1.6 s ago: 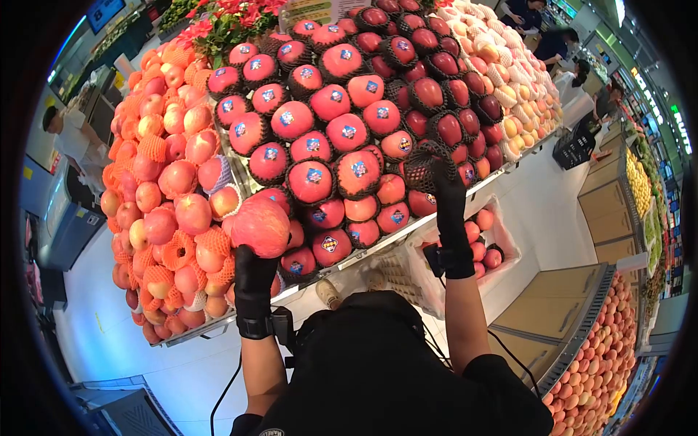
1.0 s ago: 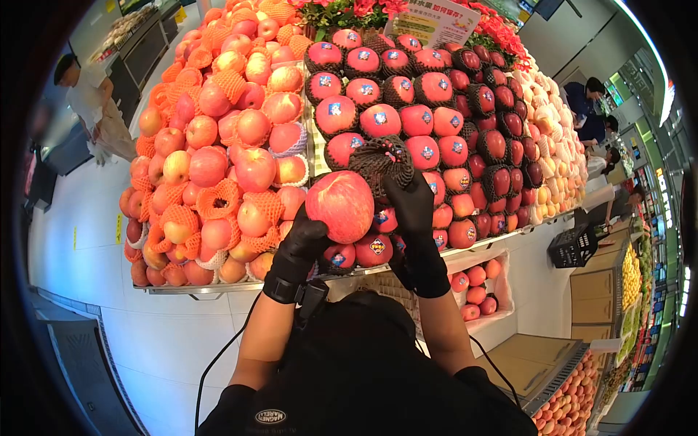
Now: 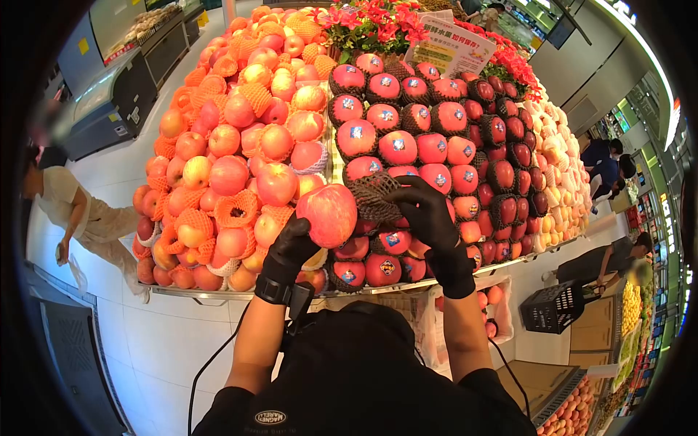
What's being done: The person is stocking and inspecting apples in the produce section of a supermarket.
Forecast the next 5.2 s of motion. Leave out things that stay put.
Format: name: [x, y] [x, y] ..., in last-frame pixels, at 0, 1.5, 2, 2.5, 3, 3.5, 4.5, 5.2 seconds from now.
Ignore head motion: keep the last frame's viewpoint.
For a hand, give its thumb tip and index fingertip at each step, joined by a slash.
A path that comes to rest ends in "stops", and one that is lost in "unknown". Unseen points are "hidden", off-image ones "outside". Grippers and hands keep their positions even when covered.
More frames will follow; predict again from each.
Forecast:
large red apple with blue sticker: [326, 215] [367, 213] [377, 229] [394, 222] [410, 222] [429, 215] [406, 232] [404, 201]
black foam net sleeve: [374, 197] [374, 159] [366, 169] [375, 177] [379, 175] [385, 173] [399, 177] [383, 170]
left hand: [293, 221]/[322, 199] [371, 231]/[367, 191] [354, 178]/[346, 159] [352, 186]/[357, 166] [362, 188]/[369, 164] [371, 182]/[378, 159] [396, 209]/[409, 173] [381, 210]/[383, 169]
right hand: [400, 208]/[392, 196] [366, 222]/[382, 177] [383, 232]/[381, 190] [418, 207]/[398, 197] [427, 223]/[421, 197] [447, 228]/[432, 202] [441, 230]/[412, 203] [414, 204]/[407, 183]

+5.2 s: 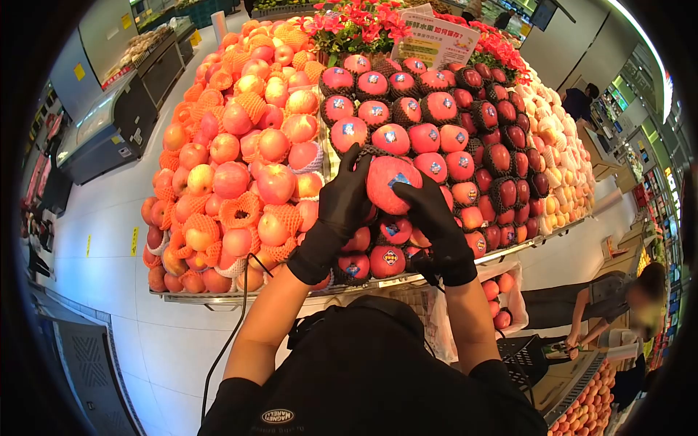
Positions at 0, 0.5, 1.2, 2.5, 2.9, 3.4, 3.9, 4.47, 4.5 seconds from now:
large red apple with blue sticker: [393, 184] [400, 186] [379, 193] [370, 186] [372, 186] [353, 194] [338, 195] stops
black foam net sleeve: [371, 157] [388, 160] [383, 164] [370, 169] [372, 178] [353, 198] [339, 199] stops
left hand: [373, 196]/[371, 156] [379, 206]/[379, 162] [367, 200]/[377, 180] [376, 197]/[368, 164] [367, 189]/[369, 172] [325, 188]/[335, 181] [310, 189]/[330, 185] stops
right hand: [401, 183]/[394, 166] [397, 181]/[406, 162] [411, 179]/[397, 169] [405, 183]/[407, 163] [401, 169]/[393, 157] [379, 188]/[372, 169] [343, 232]/[350, 157] [362, 233]/[352, 155] [360, 234]/[346, 157]

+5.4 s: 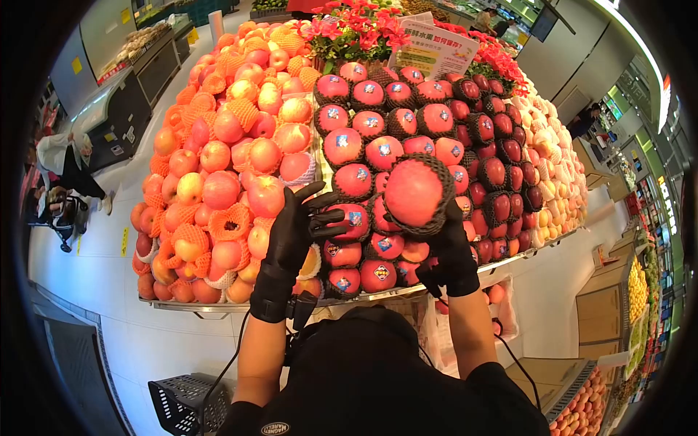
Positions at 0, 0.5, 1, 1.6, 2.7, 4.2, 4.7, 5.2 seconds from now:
large red apple with blue sticker: [414, 193] [440, 197] [471, 169] [450, 93] [403, 69] [411, 70] stops
black foam net sleeve: [428, 199] [451, 204] [469, 168] [443, 96] [395, 71] [408, 80] stops
left hand: [285, 188]/[321, 186] [316, 190]/[347, 195] [297, 193]/[321, 194] [304, 200]/[323, 197] [308, 218]/[321, 214] [277, 195]/[292, 213] [262, 202]/[274, 215] [279, 213]/[277, 231]
right hand: [435, 197]/[423, 176] [437, 221]/[444, 184] [470, 185]/[477, 147] [447, 104]/[452, 72] [413, 86]/[403, 49] [492, 184]/[487, 195] [487, 246]/[486, 248] [484, 274]/[484, 270]

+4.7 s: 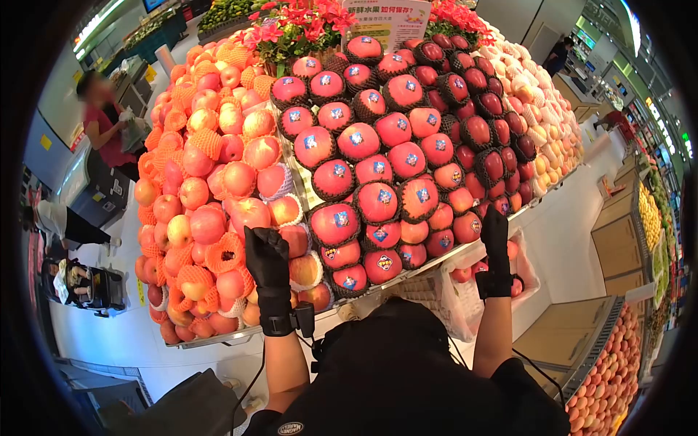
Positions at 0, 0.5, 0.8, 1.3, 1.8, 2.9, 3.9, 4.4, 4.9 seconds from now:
red apple with blue sticker: [460, 274] [460, 274] [460, 274] [460, 274] [460, 274] [460, 274] [457, 278] [499, 266] [523, 240]
left hand: [245, 229]/[260, 238] [264, 235]/[266, 253] [272, 239]/[278, 258] [332, 240]/[335, 257] [389, 250]/[387, 246] [375, 272]/[369, 260] [396, 267]/[388, 246] [422, 239]/[429, 250] [481, 237]/[480, 233]
right hand: [486, 211]/[486, 213] [490, 238]/[490, 233] [490, 244]/[489, 237] [495, 260]/[490, 270] [483, 291]/[478, 299] [456, 276]/[457, 280] [458, 274]/[454, 278] [507, 271]/[499, 265] [522, 241]/[521, 235]

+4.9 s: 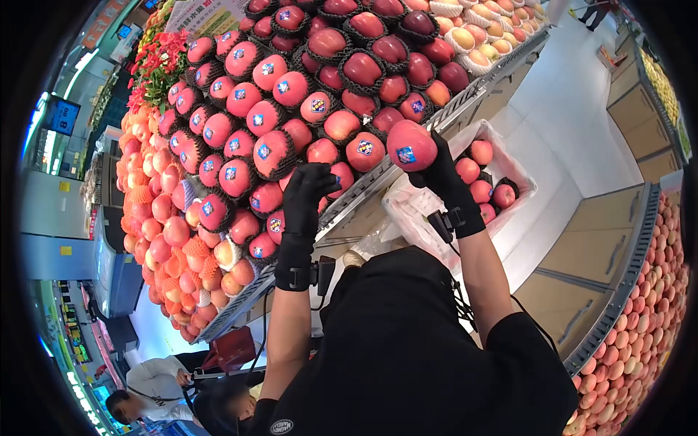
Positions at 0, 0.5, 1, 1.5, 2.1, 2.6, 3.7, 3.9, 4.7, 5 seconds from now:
red apple with blue sticker: [411, 146] [357, 157] [344, 164] [337, 175] [294, 169] [258, 179] [211, 211] [204, 224] [180, 224] [170, 232]
left hand: [313, 173]/[320, 166] [346, 160]/[322, 136] [367, 191]/[320, 139] [352, 209]/[320, 143] [308, 194]/[280, 147] [271, 202]/[244, 157] [224, 241]/[193, 191] [216, 242]/[194, 201] [204, 250]/[180, 201] [191, 257]/[166, 211]
right hand: [413, 147]/[408, 140] [382, 130]/[356, 142] [372, 132]/[346, 142] [357, 138]/[335, 149] [320, 171]/[314, 134] [279, 210]/[272, 140] [229, 234]/[219, 187] [229, 234]/[202, 199] [188, 247]/[176, 196] [191, 243]/[162, 213]

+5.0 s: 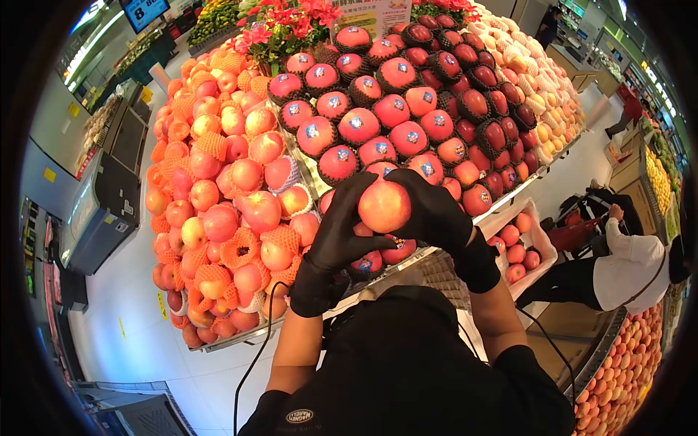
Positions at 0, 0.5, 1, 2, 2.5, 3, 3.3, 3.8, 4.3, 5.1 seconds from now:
red apple with blue sticker: [384, 206] [347, 204] [378, 209] [449, 199] [453, 201] [430, 207] [419, 208] [415, 219] [423, 231] [423, 234]
left hand: [390, 245]/[370, 178] [365, 238]/[334, 184] [383, 247]/[360, 177] [454, 225]/[434, 178] [450, 208]/[438, 201] [434, 215]/[418, 200] [422, 216]/[409, 208] [415, 236]/[414, 226] [427, 242]/[418, 236] [429, 240]/[413, 234]
right hand: [388, 229]/[387, 178] [380, 246]/[378, 174] [384, 241]/[389, 178] [473, 210]/[466, 172] [476, 196]/[468, 184] [506, 223]/[504, 232] [509, 251]/[504, 263] [495, 267]/[496, 264] [495, 241]/[500, 236] [503, 233]/[501, 234]

